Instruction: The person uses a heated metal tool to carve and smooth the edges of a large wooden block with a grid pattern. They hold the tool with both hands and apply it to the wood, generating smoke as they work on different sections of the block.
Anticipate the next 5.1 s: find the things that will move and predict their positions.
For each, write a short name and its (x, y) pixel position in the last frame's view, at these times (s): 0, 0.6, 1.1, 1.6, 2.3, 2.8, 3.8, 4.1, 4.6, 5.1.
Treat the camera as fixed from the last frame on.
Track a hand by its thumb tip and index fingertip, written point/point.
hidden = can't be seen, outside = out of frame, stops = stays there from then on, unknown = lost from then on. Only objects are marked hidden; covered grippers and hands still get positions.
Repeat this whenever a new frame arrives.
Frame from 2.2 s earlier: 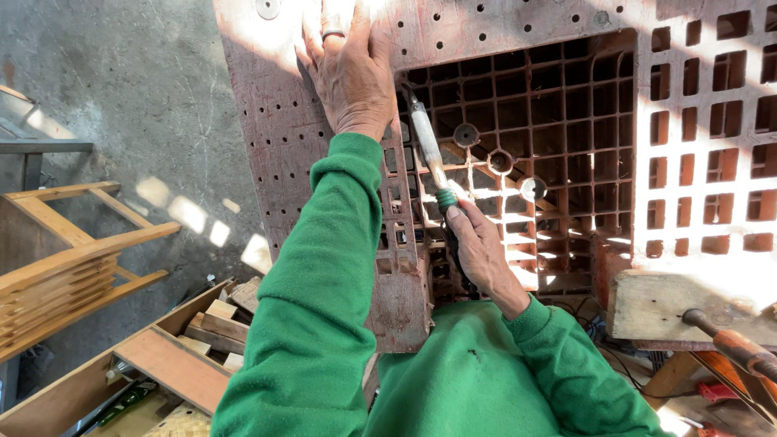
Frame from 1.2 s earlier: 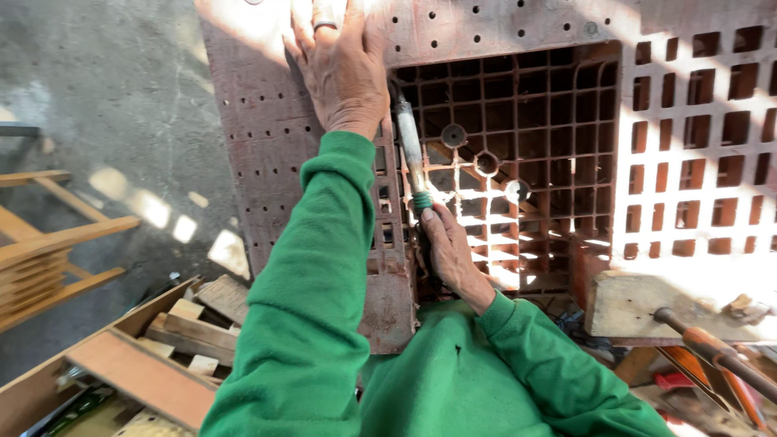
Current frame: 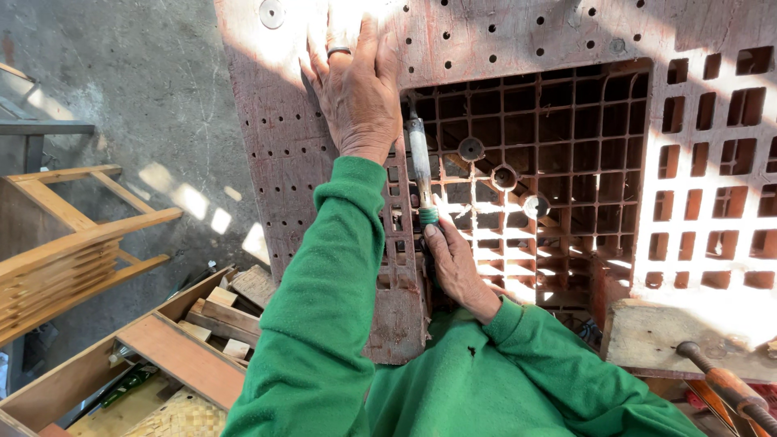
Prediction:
soldering iron with green and black handle: (427, 214) (427, 213) (428, 211) (456, 214) (445, 210) (451, 206) (453, 202) (454, 202) (451, 203) (447, 210)
right hand: (429, 230)/(423, 218) (428, 228)/(422, 216) (429, 227)/(425, 212) (459, 228)/(448, 244) (451, 224)/(436, 217) (460, 223)/(448, 242) (466, 219)/(459, 249) (467, 220)/(460, 249) (464, 224)/(456, 239) (443, 247)/(460, 272)

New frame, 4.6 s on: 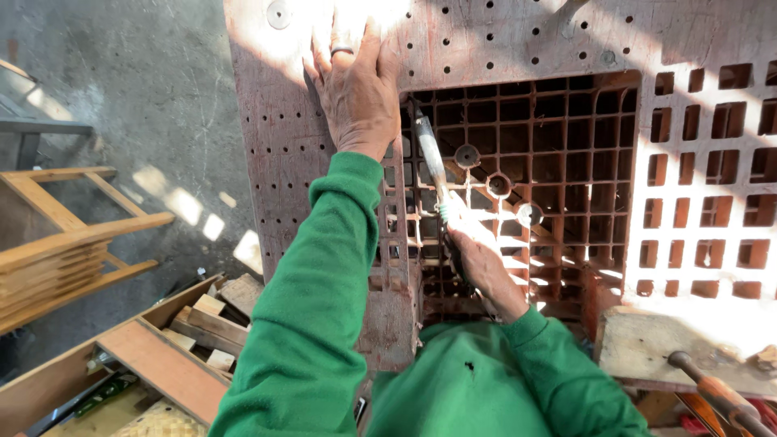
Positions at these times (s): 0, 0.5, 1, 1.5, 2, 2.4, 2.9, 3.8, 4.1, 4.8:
soldering iron with green and black handle: (446, 209) (442, 216) (464, 209) (461, 199) (468, 178) (468, 180) (468, 179) (469, 182) (471, 185) (465, 171)
left hand: (389, 55)/(372, 22) (396, 54)/(368, 17) (396, 61)/(372, 27) (396, 59)/(373, 24) (392, 54)/(374, 17) (392, 47)/(376, 12) (386, 47)/(373, 17) (383, 42)/(365, 8) stops
right hand: (458, 229)/(449, 246) (436, 251)/(452, 278) (468, 225)/(454, 240) (475, 204)/(459, 202) (476, 188)/(473, 212) (480, 188)/(475, 210) (482, 187)/(477, 208) (480, 181)/(478, 208) (480, 187)/(474, 209) (476, 180)/(472, 206)

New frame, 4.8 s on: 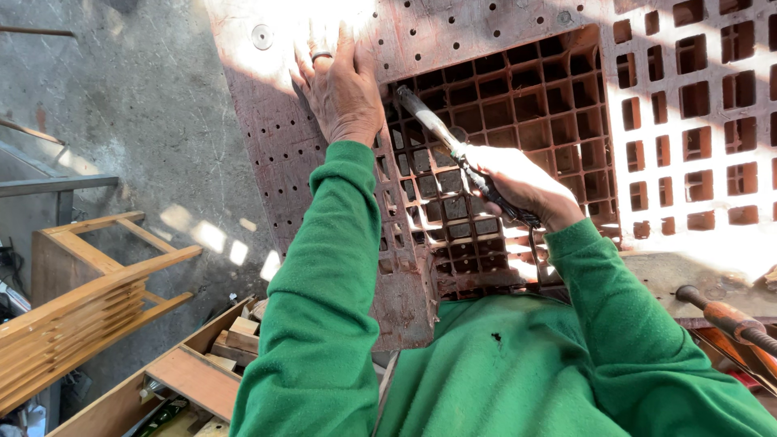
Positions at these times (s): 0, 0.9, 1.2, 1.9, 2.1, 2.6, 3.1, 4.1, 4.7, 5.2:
soldering iron with green and black handle: (459, 153) (459, 150) (459, 152) (463, 167) (463, 169) (462, 174) (459, 180) (458, 152) (463, 160) (460, 163)
right hand: (471, 160)/(472, 186) (472, 156)/(474, 177) (471, 152)/(470, 177) (478, 177)/(480, 201) (482, 177)/(478, 206) (480, 182)/(469, 204) (476, 187)/(470, 220) (473, 157)/(471, 183) stops

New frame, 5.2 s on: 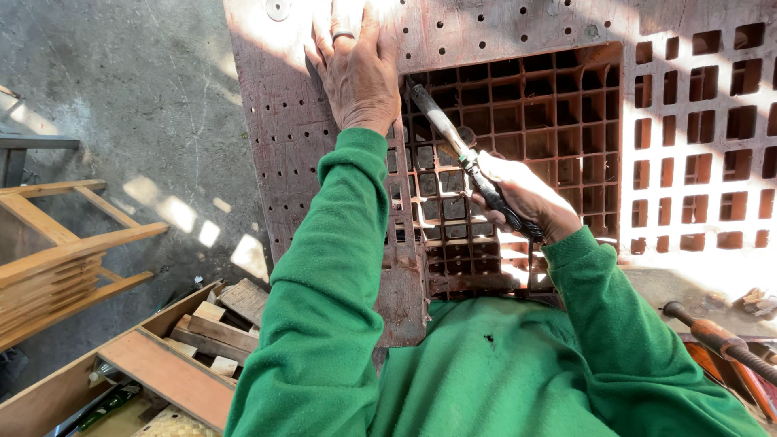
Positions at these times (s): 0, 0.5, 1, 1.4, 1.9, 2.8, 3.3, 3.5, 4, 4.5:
soldering iron with green and black handle: (469, 159) (469, 155) (469, 162) (468, 162) (468, 166) (469, 169) (465, 171) (457, 177) (444, 187) (457, 170)
left hand: (385, 30)/outside (385, 32)/outside (386, 31)/outside (386, 32)/outside (387, 31)/outside (389, 28)/outside (386, 27)/outside (387, 27)/outside (366, 44)/(352, 19) (382, 80)/(379, 52)
right hand: (483, 158)/(476, 179) (485, 159)/(484, 189) (484, 168)/(480, 187) (485, 165)/(481, 184) (484, 174)/(468, 184) (485, 176)/(475, 193) (481, 176)/(473, 211) (469, 182)/(466, 224) (451, 199)/(452, 208) (456, 191)/(463, 166)

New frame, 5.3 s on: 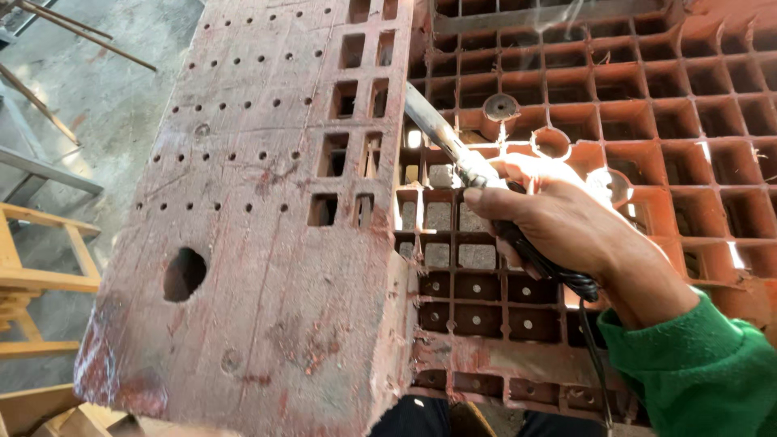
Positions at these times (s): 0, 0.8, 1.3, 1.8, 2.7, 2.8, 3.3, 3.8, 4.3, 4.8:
soldering iron with green and black handle: (477, 172) (455, 145) (450, 138) (442, 153) (446, 155) (447, 155) (467, 150) (476, 150) stops
left hand: (368, 407)/(373, 318) (527, 231)/(465, 179) (519, 221)/(459, 162) (493, 231)/(446, 170) (470, 201)/(470, 179) (471, 203)/(470, 179) (495, 200)/(474, 181) (497, 201)/(489, 176) (498, 202)/(487, 173) (509, 204)/(488, 166)
right hand: (471, 192)/(483, 215) (454, 151)/(462, 176) (454, 152)/(454, 178) (450, 161)/(449, 176) (466, 154)/(462, 175) (465, 155)/(464, 177) (480, 154)/(471, 174) (482, 156)/(476, 189) (478, 152)/(470, 177) (486, 150)/(481, 174)

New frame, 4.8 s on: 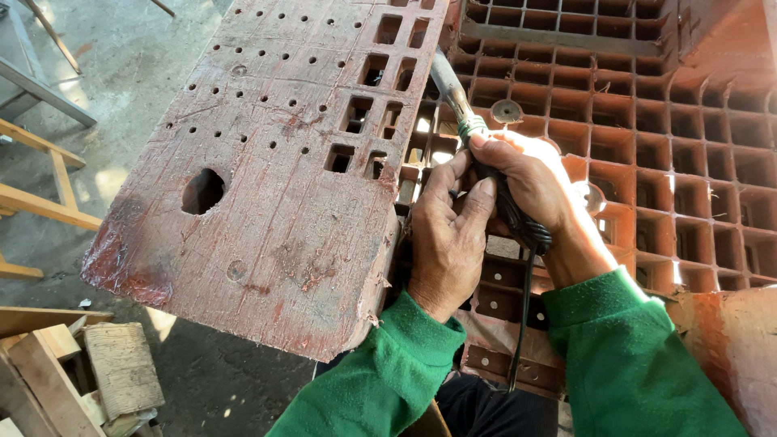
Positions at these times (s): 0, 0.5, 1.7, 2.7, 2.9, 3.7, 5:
soldering iron with green and black handle: (474, 130) (506, 116) (514, 130) (518, 135) (517, 130) (519, 141) (521, 151)
left hand: (489, 181)/(479, 150) (511, 147)/(519, 140) (517, 141)/(542, 168) (521, 152)/(544, 180) (522, 146)/(550, 181) (523, 147)/(545, 162) (518, 162)/(547, 183)
right hand: (481, 139)/(473, 160) (557, 123)/(536, 130) (543, 134)/(529, 129) (562, 149)/(537, 131) (555, 135)/(538, 130) (548, 145)/(535, 140) (551, 173)/(530, 155)

